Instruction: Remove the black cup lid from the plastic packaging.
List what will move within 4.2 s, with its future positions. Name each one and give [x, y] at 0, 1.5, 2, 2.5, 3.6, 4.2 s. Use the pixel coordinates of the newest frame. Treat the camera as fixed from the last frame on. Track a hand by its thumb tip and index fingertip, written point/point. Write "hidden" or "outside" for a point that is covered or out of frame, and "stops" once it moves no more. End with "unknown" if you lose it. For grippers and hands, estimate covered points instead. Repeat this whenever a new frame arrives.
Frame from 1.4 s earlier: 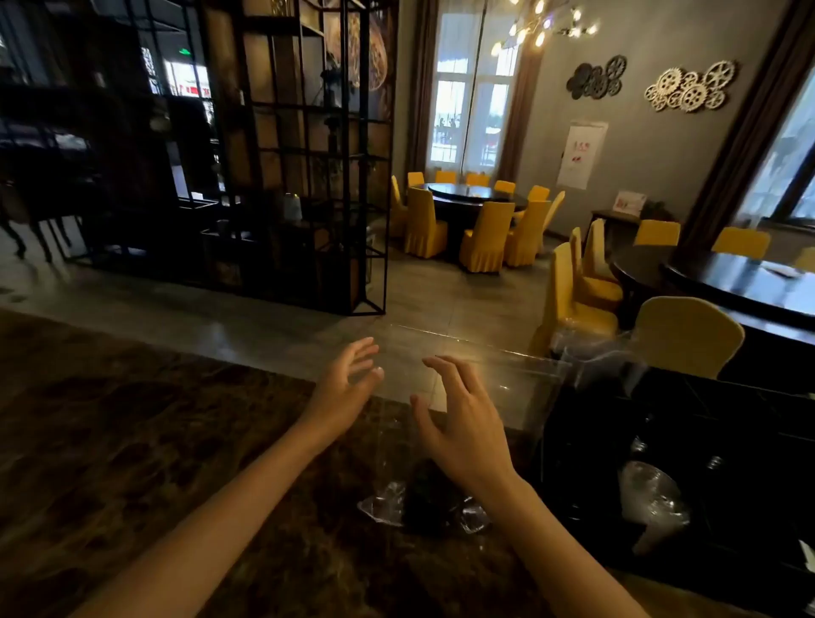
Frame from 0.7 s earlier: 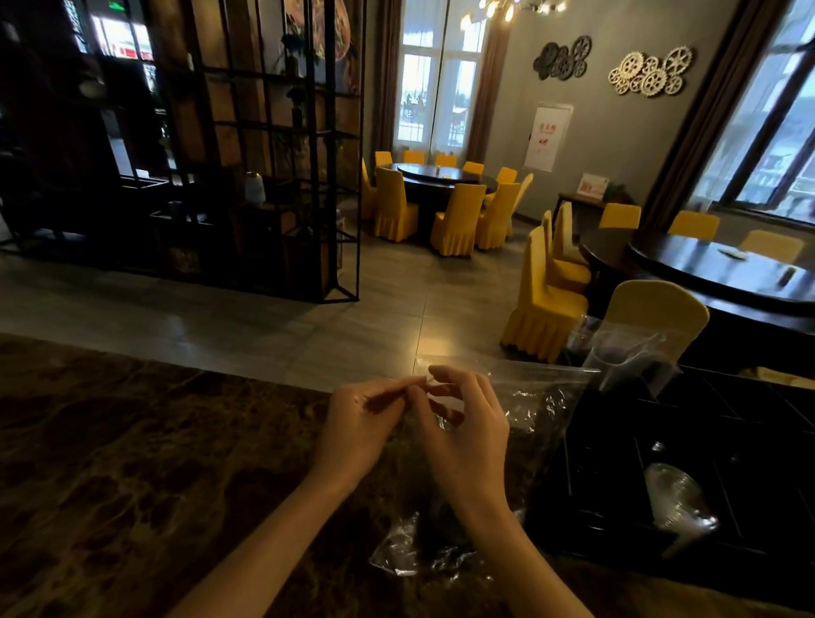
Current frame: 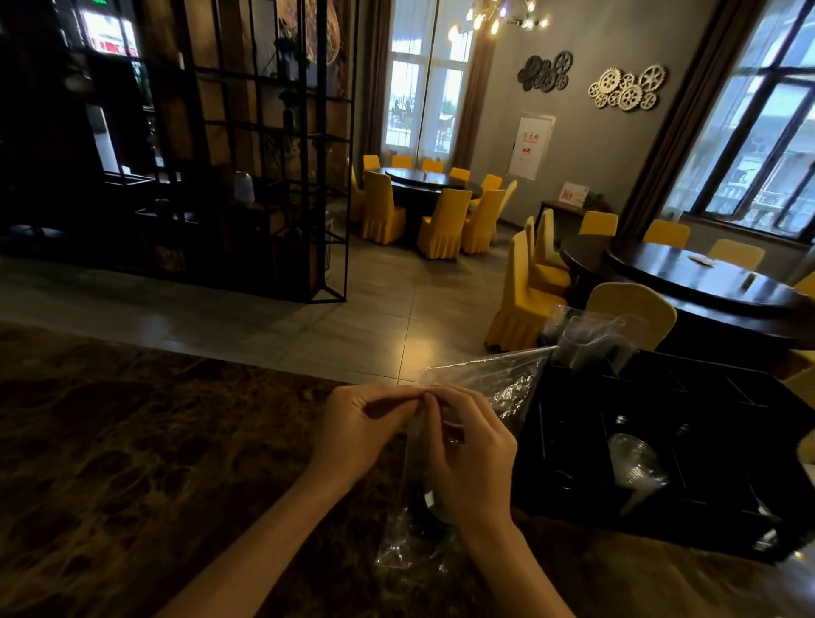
clear plastic bag: [452, 459] [424, 483] [420, 485] [421, 482] [440, 492] [470, 482]
left hand: [418, 406]/[424, 386] [383, 403]/[391, 384] [429, 405]/[441, 380] [412, 411]/[423, 396] [461, 451]/[496, 363] [494, 419]/[508, 404]
right hand: [426, 406]/[428, 389] [463, 397]/[468, 391] [448, 402]/[456, 394] [458, 401]/[466, 398] [490, 393]/[501, 394] [512, 395]/[523, 393]

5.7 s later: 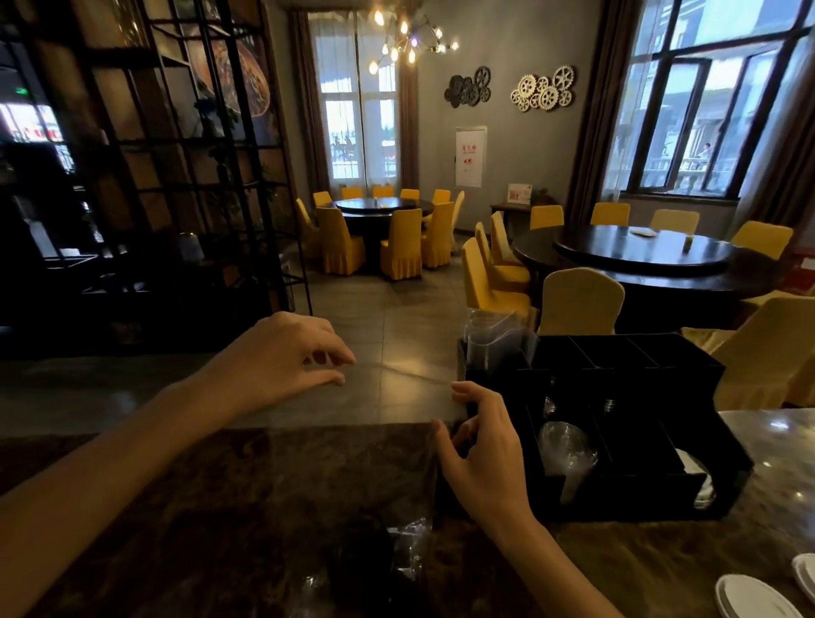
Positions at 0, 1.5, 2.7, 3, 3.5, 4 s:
clear plastic bag: [363, 478] [361, 523] [361, 559] [360, 572] [361, 590] [370, 605]
left hand: [344, 379]/[358, 360] [370, 449]/[381, 400] [369, 563]/[369, 496] [365, 584]/[356, 491] [357, 607]/[350, 506] outside/[345, 519]
right hand: [435, 426]/[452, 389] [402, 448]/[363, 393] [395, 547]/[354, 504] [389, 563]/[348, 499] [385, 581]/[353, 508] [386, 585]/[363, 508]

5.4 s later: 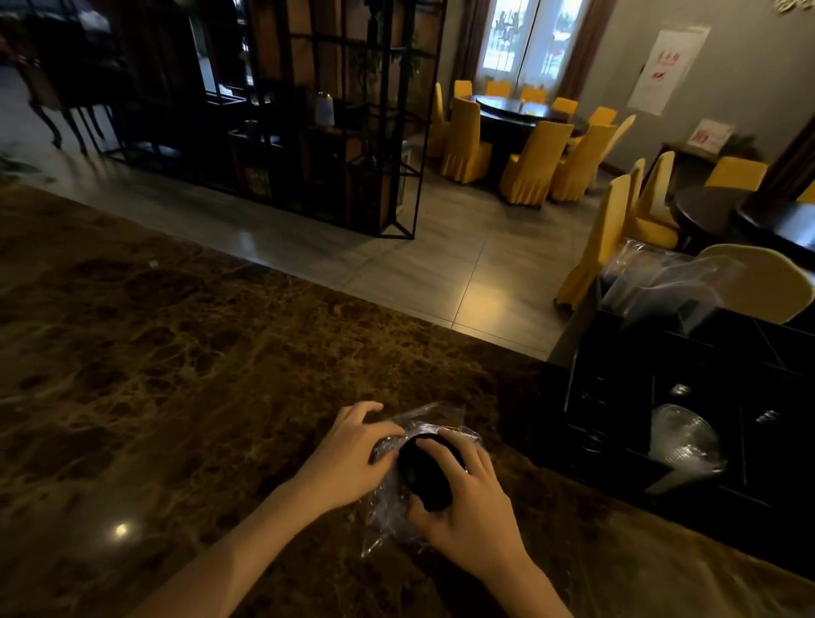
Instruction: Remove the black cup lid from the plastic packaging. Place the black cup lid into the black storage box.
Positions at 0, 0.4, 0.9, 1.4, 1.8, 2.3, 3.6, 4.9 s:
clear plastic bag: [401, 478] [412, 490] [429, 501] [449, 505] [451, 509] [467, 510] [395, 454] [419, 438]
stack of black cup lids: [429, 469] [444, 484] [472, 492] [495, 501] [504, 505] [526, 515] [493, 474] [613, 410]
left hand: [397, 450]/[408, 425] [408, 466]/[422, 434] [430, 475]/[455, 448] [465, 483]/[482, 463] [474, 483]/[482, 466] [489, 512]/[518, 487] [391, 452]/[398, 421] [581, 419]/[600, 426]
right hand: [410, 498]/[414, 436] [424, 522]/[430, 455] [447, 516]/[465, 466] [461, 515]/[496, 476] [473, 518]/[506, 478] [490, 519]/[536, 484] [490, 509]/[521, 460] [612, 448]/[619, 385]

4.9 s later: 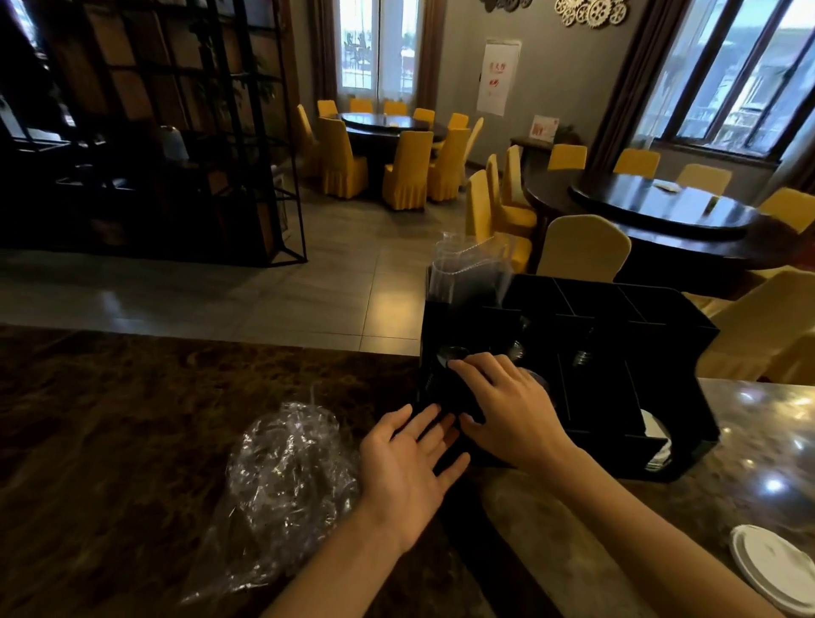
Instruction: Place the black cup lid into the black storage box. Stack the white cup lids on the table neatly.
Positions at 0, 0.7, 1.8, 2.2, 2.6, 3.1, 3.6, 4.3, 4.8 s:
white cup lid: hidden hidden outside outside outside outside outside [694, 581] [707, 592]
white cup lid: [682, 574] [682, 574] [682, 574] [682, 574] [682, 574] [682, 574] [682, 574] [682, 574] [697, 602]
left hand: [415, 409]/[445, 407] [438, 415]/[452, 402] outside/[520, 547] outside outside outside outside/[705, 568] [691, 610]/[662, 533] outside/[694, 547]
right hand: [463, 424]/[457, 365] [458, 433]/[450, 375] outside/[565, 567] outside outside outside outside/[780, 608] outside/[711, 558] outside/[720, 572]

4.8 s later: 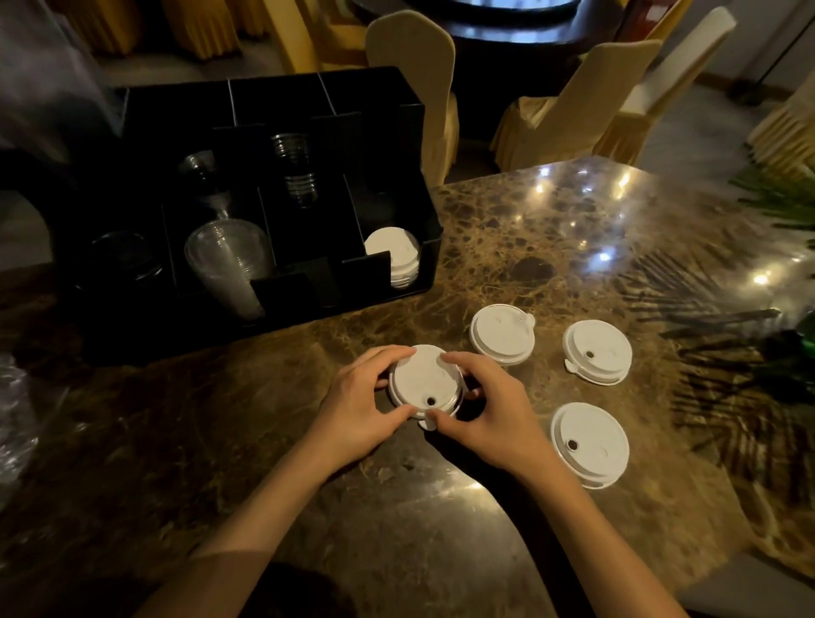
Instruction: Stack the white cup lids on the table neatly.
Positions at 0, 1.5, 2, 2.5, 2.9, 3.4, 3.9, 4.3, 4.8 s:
white cup lid: [427, 380] [593, 434] [591, 435] [620, 383] [610, 335] [605, 341] [604, 345] [603, 369] [613, 364]
left hand: [418, 407]/[415, 346] [555, 420]/[599, 403] [560, 427]/[599, 406] [587, 391]/[607, 344] [584, 348]/[602, 305] [580, 355]/[595, 315] [587, 361]/[605, 317] [578, 374]/[622, 324] [576, 349]/[564, 315]
right hand: [428, 415]/[441, 358] [579, 462]/[622, 437] [569, 460]/[615, 434] [618, 412]/[652, 366] [603, 363]/[637, 323] [599, 366]/[632, 329] [592, 371]/[627, 322] [615, 371]/[645, 322] [640, 376]/[653, 341]

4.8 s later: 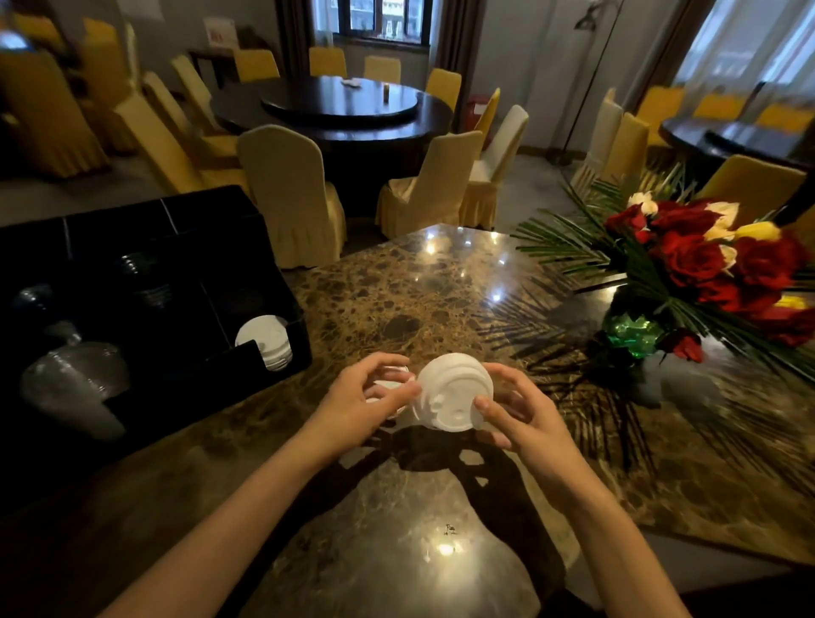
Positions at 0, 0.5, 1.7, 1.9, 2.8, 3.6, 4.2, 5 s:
white cup lid: [455, 392] [442, 397] [385, 385] [383, 383] [377, 401] [324, 493] [339, 536] [252, 581]
white cup lid: hidden hidden hidden hidden hidden hidden [327, 538] [235, 591]
white cup lid: hidden hidden hidden hidden hidden hidden [310, 547] [206, 608]
white cup lid: hidden hidden hidden hidden hidden hidden [275, 578] outside
white cup lid: [391, 389] [391, 389] [391, 389] [391, 389] [376, 410] [333, 476] [283, 553] outside
left hand: [421, 388]/[412, 361] [419, 413]/[407, 379] [371, 366]/[369, 355] [370, 365]/[366, 354] [366, 384]/[361, 373] [308, 500]/[296, 449] [291, 579]/[286, 518] outside/[200, 526]
right hand: [475, 398]/[480, 366] [457, 416]/[463, 402] [401, 391]/[409, 390] [396, 389]/[405, 392] [398, 389]/[397, 387] [336, 471]/[343, 448] [348, 494]/[337, 478] outside/[227, 495]

